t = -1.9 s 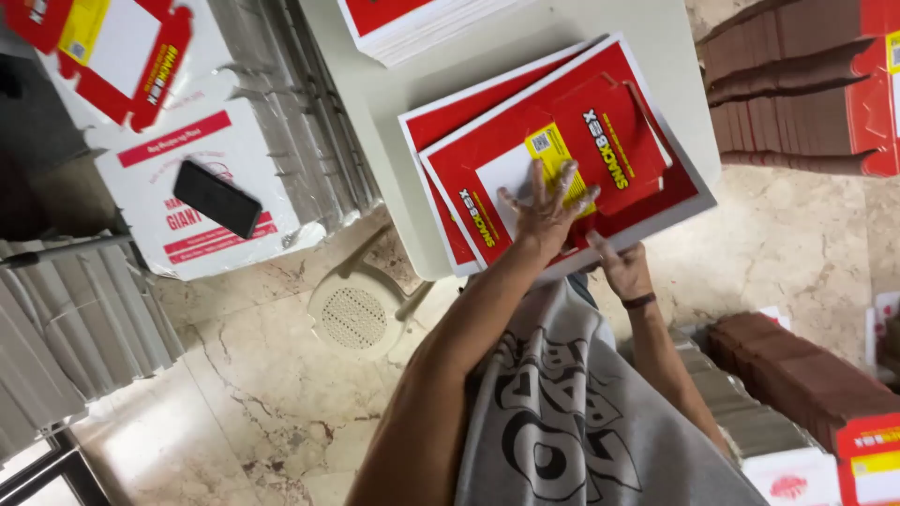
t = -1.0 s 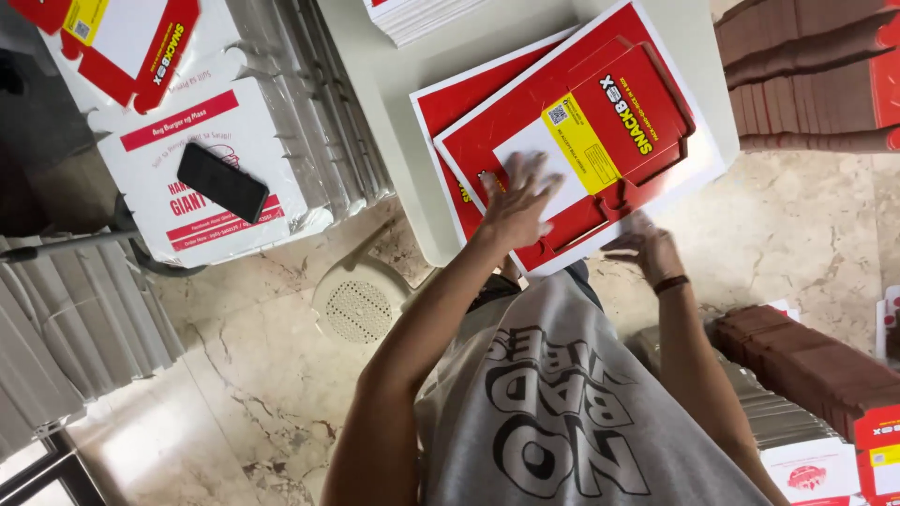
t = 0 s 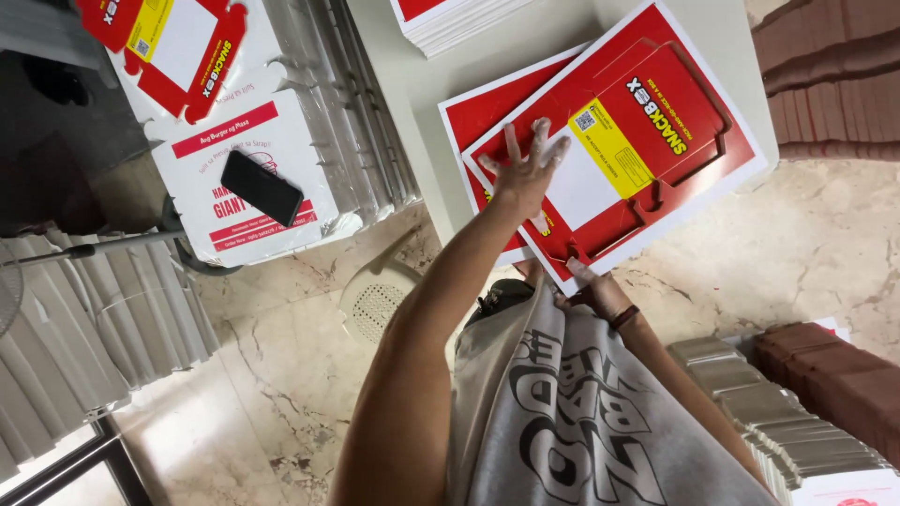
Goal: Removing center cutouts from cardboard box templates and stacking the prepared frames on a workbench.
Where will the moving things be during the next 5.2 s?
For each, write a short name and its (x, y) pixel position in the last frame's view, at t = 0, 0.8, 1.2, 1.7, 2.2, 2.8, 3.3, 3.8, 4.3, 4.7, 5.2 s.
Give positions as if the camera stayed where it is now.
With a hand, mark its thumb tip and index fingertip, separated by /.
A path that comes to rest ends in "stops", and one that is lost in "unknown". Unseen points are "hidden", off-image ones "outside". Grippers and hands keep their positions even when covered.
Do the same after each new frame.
red and white cardboard frames: (615, 148) (613, 172) (553, 182) (551, 168) (575, 162) (598, 159) (607, 156) (617, 155) (601, 170) (604, 176) (600, 158)
red Snackbox cutouts: (610, 152) (598, 178) (553, 191) (549, 175) (570, 168) (589, 164) (598, 163) (604, 167) stops
left hand: (533, 212)/(563, 139) (514, 202)/(490, 167) (569, 314)/(569, 305) (623, 240)/(644, 173) (632, 202)/(649, 159) (608, 224)/(644, 162) (606, 227)/(629, 164) (606, 212)/(632, 156) (517, 144)/(512, 100) (509, 155)/(505, 115) (491, 168)/(481, 122)
right hand: (562, 259)/(563, 257) (611, 258)/(613, 272) (744, 216)/(714, 226) (637, 226)/(669, 255) (677, 211)/(696, 235) (631, 226)/(628, 266) (628, 228)/(608, 259) (627, 228)/(614, 263) (716, 195)/(733, 182) (712, 198)/(717, 185) (733, 188)/(735, 188)

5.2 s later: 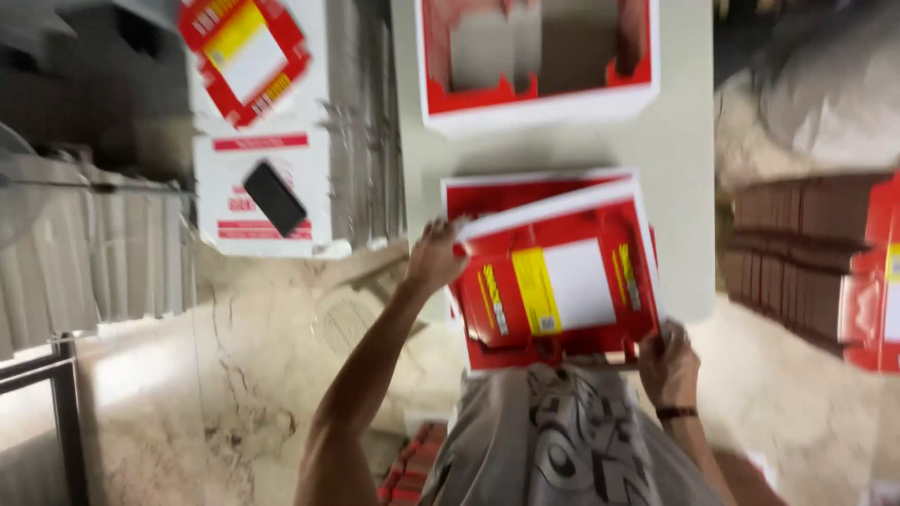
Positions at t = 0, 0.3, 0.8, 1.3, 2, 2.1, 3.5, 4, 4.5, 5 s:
red and white cardboard frames: (557, 274) (563, 278) (531, 125) (530, 9) (536, 17) stops
red Snackbox cutouts: (551, 287) (551, 287) (551, 287) (551, 287) (551, 287) (551, 287) (544, 276) (551, 267) (775, 311) (895, 274)
left hand: (465, 254)/(468, 215) (478, 253)/(481, 211) (422, 87)/(417, 23) outside (420, 7)/outside (438, 157)/(416, 125) (465, 268)/(448, 234) (459, 266)/(459, 263) (812, 233)/(805, 200) (883, 202)/outside
right hand: (655, 336)/(658, 336) (671, 354)/(672, 351) (659, 184)/(681, 159) (632, 59)/(667, 43) (688, 134)/(705, 131) (663, 212)/(689, 203) (602, 333)/(637, 306) (635, 324)/(638, 320) (842, 398)/(817, 392) outside

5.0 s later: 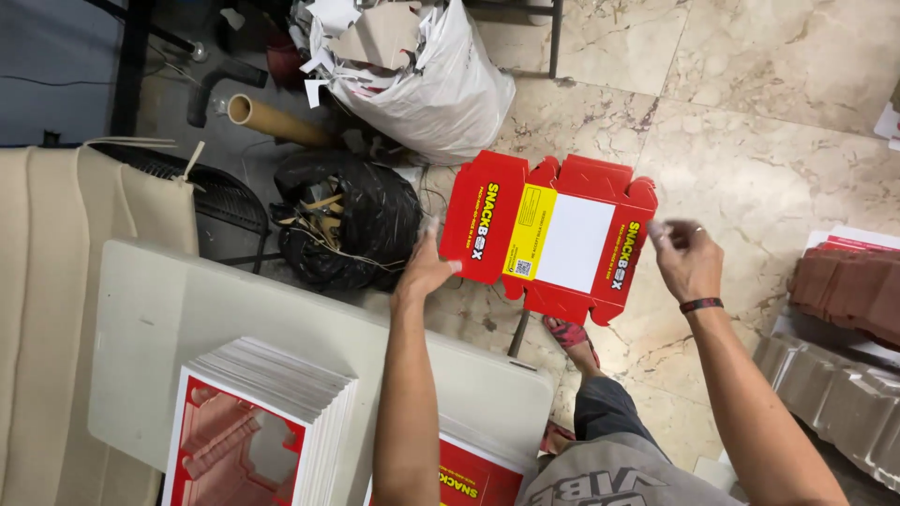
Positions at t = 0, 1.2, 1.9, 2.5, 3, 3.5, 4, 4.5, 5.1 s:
red and white cardboard frames: (457, 478) (457, 478) (448, 487) (451, 478) (450, 483) (447, 491) (443, 486) outside outside
red Snackbox cutouts: (457, 484) (457, 484) (446, 491) (449, 481) (447, 488) (442, 497) (441, 490) outside outside
left hand: (464, 265)/(437, 219) outside outside outside outside outside outside outside outside
right hand: (648, 226)/(665, 226) (508, 437)/(516, 409) (503, 451)/(516, 433) (510, 435)/(519, 413) (506, 445)/(516, 418) (494, 472)/(501, 446) (495, 485)/(501, 454) (559, 488)/(560, 468) outside

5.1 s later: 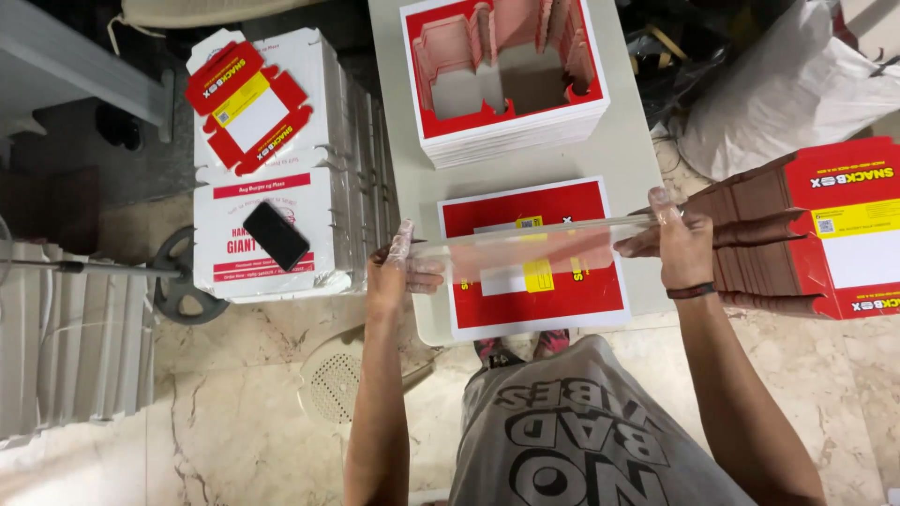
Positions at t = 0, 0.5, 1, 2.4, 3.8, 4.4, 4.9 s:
red and white cardboard frames: (532, 250) (526, 253) (528, 284) (541, 265) (553, 258) (551, 249) (557, 266)
red Snackbox cutouts: (532, 250) (523, 253) (528, 284) (534, 279) (548, 262) stops
left hand: (401, 225)/(425, 246) (453, 319)/(429, 292) (582, 321)/(575, 263) (583, 304)/(594, 260) (543, 309)/(574, 274) (535, 304)/(575, 262) (511, 333)/(530, 275)
right hand: (652, 192)/(639, 224) (629, 306)/(636, 283) (608, 318)/(597, 317) (568, 198)/(585, 231) (579, 290)/(595, 300) (564, 315)/(561, 320) (535, 329)/(534, 357)

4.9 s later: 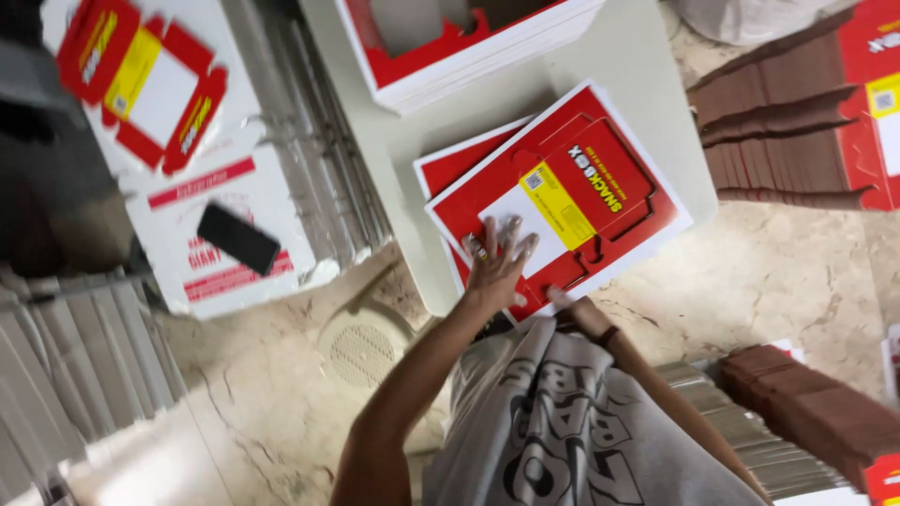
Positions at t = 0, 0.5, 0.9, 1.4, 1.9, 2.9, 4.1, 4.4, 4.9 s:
red and white cardboard frames: (558, 204) (571, 205) (563, 209) (569, 211) (526, 236) (544, 204) (572, 201) (567, 190) (565, 197)
red Snackbox cutouts: (554, 208) (553, 202) (550, 203) (553, 203) (515, 238) (539, 212) (558, 215) (562, 201) (563, 203)
left hand: (525, 303)/(535, 235) (537, 292)/(547, 225) (510, 264)/(513, 189) (502, 214)/(487, 166) (492, 316)/(470, 302) (596, 259)/(628, 208) (626, 255)/(641, 197) (579, 255)/(575, 203) (556, 259)/(577, 191)
right hand: (548, 286)/(550, 308) (545, 302)/(545, 300) (540, 298)/(538, 303) (558, 297)/(558, 307) (640, 222)/(635, 214) (626, 260)/(651, 283) (659, 248)/(653, 282) (666, 225)/(659, 250) (600, 258)/(622, 285)

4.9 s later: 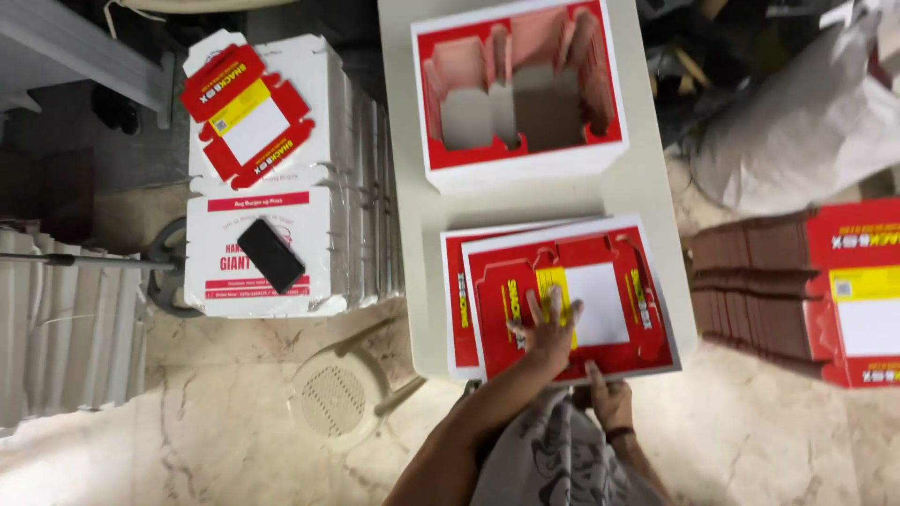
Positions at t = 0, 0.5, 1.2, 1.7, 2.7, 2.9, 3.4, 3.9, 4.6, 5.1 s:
red and white cardboard frames: (517, 82) (517, 82) (517, 82) (517, 82) (517, 82) (517, 82) (530, 116) (524, 85) (527, 94) (523, 101)
red and white cardboard frames: (568, 301) (568, 301) (577, 310) (561, 306) (561, 308) (565, 308) (529, 119) (524, 87) (527, 94) (523, 101)
left hand: (548, 353)/(579, 298) (570, 347)/(584, 286) (554, 342)/(583, 294) (489, 279)/(485, 238) (477, 287)/(478, 247) (481, 290)/(485, 248) (432, 82)/(427, 34) (449, 55)/(450, 8) (474, 54)/outside (542, 349)/(490, 314)
right hand: (587, 364)/(603, 395) (591, 356)/(580, 389) (589, 371)/(591, 367) (675, 347)/(700, 346) (659, 357)/(667, 332) (668, 367)/(676, 343) (643, 165)/(655, 137) (616, 117)/(632, 100) (627, 112)/(660, 102) (636, 311)/(643, 301)

